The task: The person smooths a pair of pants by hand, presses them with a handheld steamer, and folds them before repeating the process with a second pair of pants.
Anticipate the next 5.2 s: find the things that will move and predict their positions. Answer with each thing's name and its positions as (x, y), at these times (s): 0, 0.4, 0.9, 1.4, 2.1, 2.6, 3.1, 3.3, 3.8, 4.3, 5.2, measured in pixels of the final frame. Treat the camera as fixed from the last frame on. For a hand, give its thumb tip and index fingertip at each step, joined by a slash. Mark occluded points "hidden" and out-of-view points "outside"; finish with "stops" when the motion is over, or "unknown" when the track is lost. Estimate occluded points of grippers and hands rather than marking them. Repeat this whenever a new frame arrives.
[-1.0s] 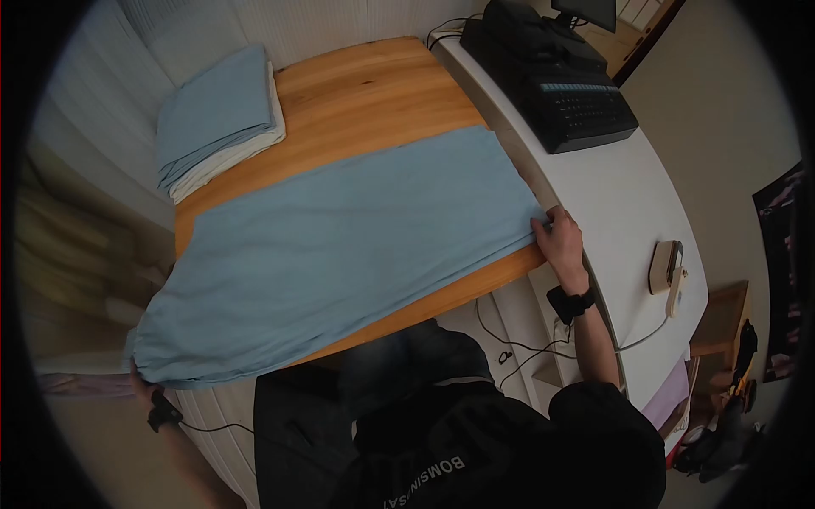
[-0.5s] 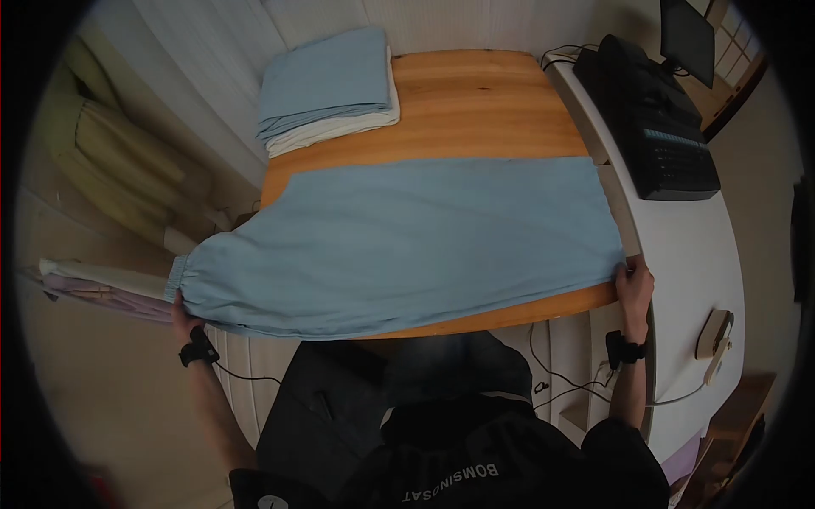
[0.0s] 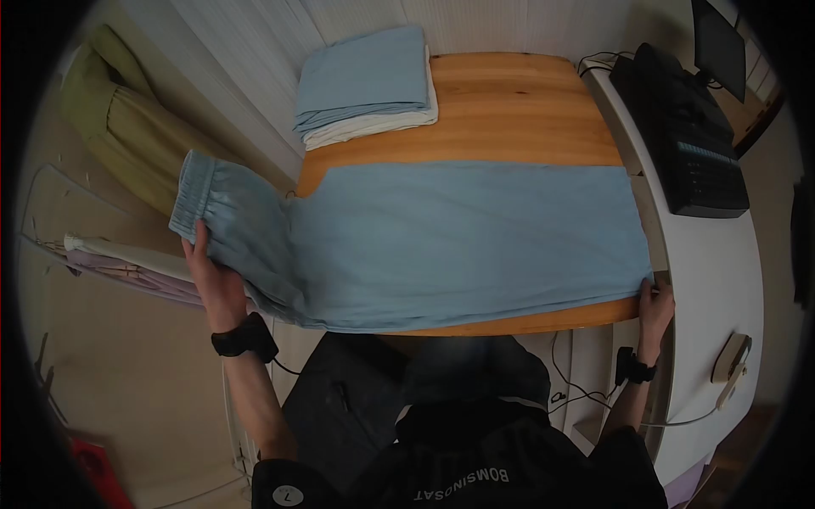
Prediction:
light blue pants: (439, 244) (484, 240) (485, 242) (481, 236) (476, 240) (484, 241) (465, 240) (412, 243) (382, 243) (400, 242) (360, 149)
left hand: (195, 220)/(198, 207) (473, 256)/(480, 228) (474, 268)/(480, 231) (222, 186)/(246, 180) (453, 280)/(464, 250) (471, 286)/(473, 248) (471, 285)/(462, 248) (383, 270)/(390, 246) (314, 271)/(307, 262) (327, 283)/(302, 279) (224, 98)/(240, 96)
right hand: (648, 282)/(657, 278) (648, 281)/(654, 283) (648, 278)/(653, 284) (643, 274)/(653, 276) (643, 273)/(652, 278) (648, 274)/(656, 278) (665, 229)/(660, 224) (547, 144)/(553, 136) (348, 324)/(344, 302) (475, 289)/(499, 281) (502, 2)/(488, 6)

